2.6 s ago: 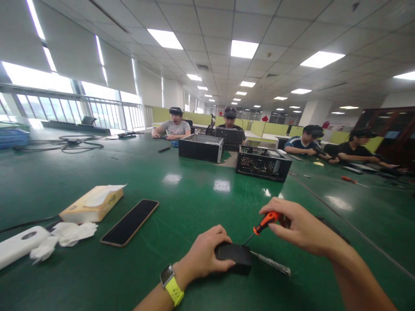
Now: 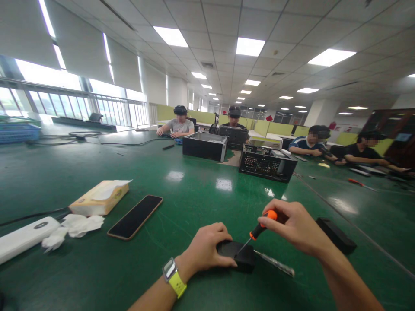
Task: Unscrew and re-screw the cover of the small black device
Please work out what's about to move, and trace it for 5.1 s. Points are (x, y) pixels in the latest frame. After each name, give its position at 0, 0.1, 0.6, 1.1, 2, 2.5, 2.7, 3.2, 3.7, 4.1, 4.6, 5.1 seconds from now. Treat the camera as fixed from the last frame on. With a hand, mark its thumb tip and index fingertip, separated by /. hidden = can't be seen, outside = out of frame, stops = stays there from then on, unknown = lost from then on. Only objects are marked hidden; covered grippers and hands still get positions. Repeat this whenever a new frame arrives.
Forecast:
orange and black screwdriver: (256, 232) (256, 232) (256, 232) (256, 232) (252, 233) (256, 239) (253, 234) (256, 238) (261, 213) (258, 235) stops
left hand: (238, 270)/(234, 244) (239, 270)/(233, 245) (238, 269)/(233, 244) (238, 269)/(234, 244) (237, 268)/(234, 245) (237, 266)/(233, 246) (237, 265)/(233, 246) (237, 264)/(232, 246) (238, 265)/(232, 247) (238, 269)/(234, 246) (236, 263)/(234, 247) (235, 262)/(233, 247)
right hand: (258, 220)/(263, 223) (257, 220)/(263, 223) (257, 220)/(262, 223) (258, 222)/(263, 224) (259, 233)/(251, 223) (260, 234)/(255, 225) (260, 230)/(254, 222) (259, 230)/(254, 221) (267, 212)/(266, 210) (267, 240)/(269, 240) (284, 266)/(282, 267) (282, 275)/(277, 273)

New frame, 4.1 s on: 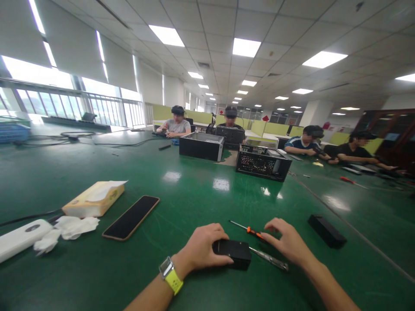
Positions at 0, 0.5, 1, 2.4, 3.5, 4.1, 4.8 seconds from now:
small black box device: (232, 253) (232, 252) (232, 252) (230, 249) (233, 251) (232, 253) (274, 216)
clear-handled tester screwdriver: (268, 258) (272, 255) (265, 262) (255, 258) hidden hidden (266, 270)
left hand: (234, 266)/(230, 244) (232, 260)/(230, 245) (231, 259)/(229, 244) (230, 258)/(228, 240) (233, 262)/(231, 244) (233, 270)/(232, 242) (223, 224)/(222, 221)
right hand: (262, 237)/(264, 237) (278, 261)/(276, 263) (275, 271)/(272, 269) (254, 268)/(261, 271) (241, 262)/(238, 243) (241, 262)/(237, 245) (279, 221)/(284, 218)

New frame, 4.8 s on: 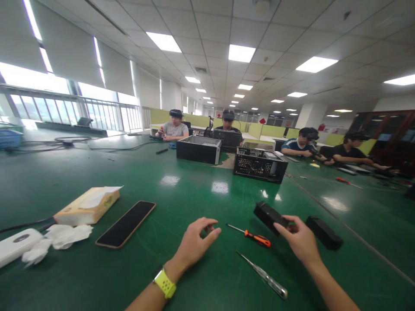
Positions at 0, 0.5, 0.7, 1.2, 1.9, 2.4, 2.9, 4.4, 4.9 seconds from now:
small black box device: (271, 219) (295, 223) (290, 217) (282, 203) stops
small black box device: (324, 233) (324, 233) (324, 233) (322, 231) (237, 262) (236, 263) (237, 264) (234, 264) (234, 264)
orange and black screwdriver: (251, 236) (251, 236) (251, 236) (251, 236) (251, 236) (251, 236) (255, 228) (275, 235) (272, 236)
clear-handled tester screwdriver: (265, 276) (265, 276) (265, 276) (265, 276) (266, 267) (267, 260) (270, 265) stops
left hand: (220, 229)/(219, 225) (224, 240)/(221, 232) (224, 240)/(221, 234) (224, 242)/(222, 234) (235, 277)/(233, 253) (235, 275)/(232, 257) (235, 275)/(232, 257) (235, 278)/(231, 256) (235, 279)/(230, 256)
right hand: (276, 224)/(282, 220) (301, 221)/(309, 234) (299, 221)/(295, 230) (318, 230)/(333, 234) (244, 287)/(239, 258) (273, 264)/(268, 264) (267, 235)/(267, 235) (288, 226)/(286, 228) (288, 229)/(281, 217)

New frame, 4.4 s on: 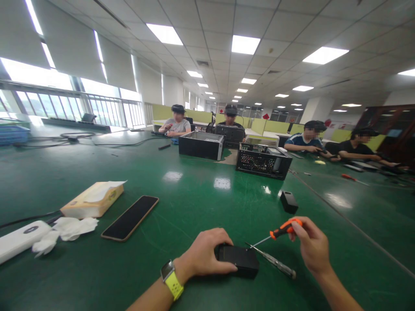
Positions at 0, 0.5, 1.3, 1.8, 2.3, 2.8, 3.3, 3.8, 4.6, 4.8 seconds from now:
orange and black screwdriver: (279, 232) (276, 232) (267, 230) (268, 229) (266, 230) (266, 234) (266, 231) (267, 224) (269, 228) (263, 222)
right hand: (292, 222)/(289, 224) (292, 226)/(285, 213) (264, 217)/(260, 215) (263, 214)/(264, 216) (263, 213)/(263, 216) (262, 215)/(263, 219) (266, 208)/(274, 223) (266, 205)/(276, 218) (268, 214)/(268, 216) (269, 215)/(264, 215)

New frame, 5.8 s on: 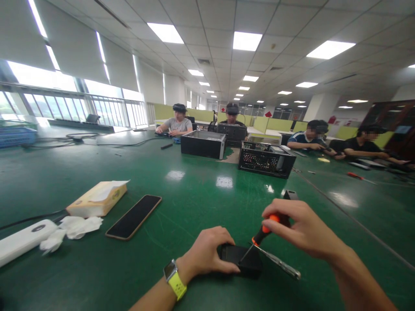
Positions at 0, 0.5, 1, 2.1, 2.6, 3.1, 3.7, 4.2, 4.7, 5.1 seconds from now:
orange and black screwdriver: (261, 236) (260, 236) (261, 239) (260, 226) stops
clear-handled tester screwdriver: (277, 260) (277, 260) (277, 260) (277, 260) (278, 254) (281, 267) (275, 263) (270, 264) (276, 252) (285, 263)
left hand: (242, 277)/(236, 251) (242, 277)/(236, 251) (242, 277)/(236, 250) (242, 274)/(239, 251) (240, 268)/(238, 250) (240, 267)/(238, 250) (242, 275)/(239, 251) (243, 274)/(237, 249) (244, 273)/(238, 249) (242, 270)/(239, 250)
right hand: (264, 222)/(266, 227) (269, 230)/(261, 223) (270, 232)/(262, 222) (270, 226)/(272, 226) (285, 264)/(285, 263) (293, 281)/(289, 275) (278, 266)/(282, 269) (270, 276)/(278, 274) (272, 253)/(272, 246) (245, 278)/(242, 251)

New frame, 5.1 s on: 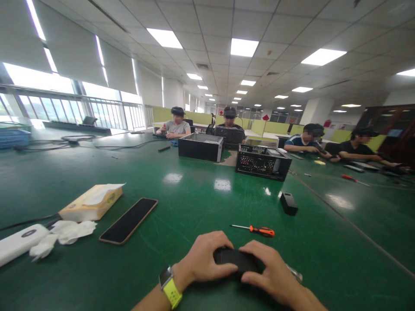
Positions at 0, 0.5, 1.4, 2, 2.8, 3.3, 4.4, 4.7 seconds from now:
small black box device: (289, 204) (289, 204) (269, 211) (256, 216) (232, 258) stops
small black box device: (236, 263) (262, 239) (326, 229) stops
orange and black screwdriver: (255, 230) (255, 230) (255, 230) (255, 230) (279, 230) (266, 226) (259, 230) (254, 224)
left hand: (238, 273)/(235, 253) (230, 242)/(227, 235) (225, 240)/(227, 234) (232, 250)/(227, 218) (235, 266)/(232, 247) (235, 267)/(232, 248) (238, 277)/(232, 245) (238, 277)/(231, 244)
right hand: (240, 281)/(238, 254) (267, 245)/(267, 232) unknown

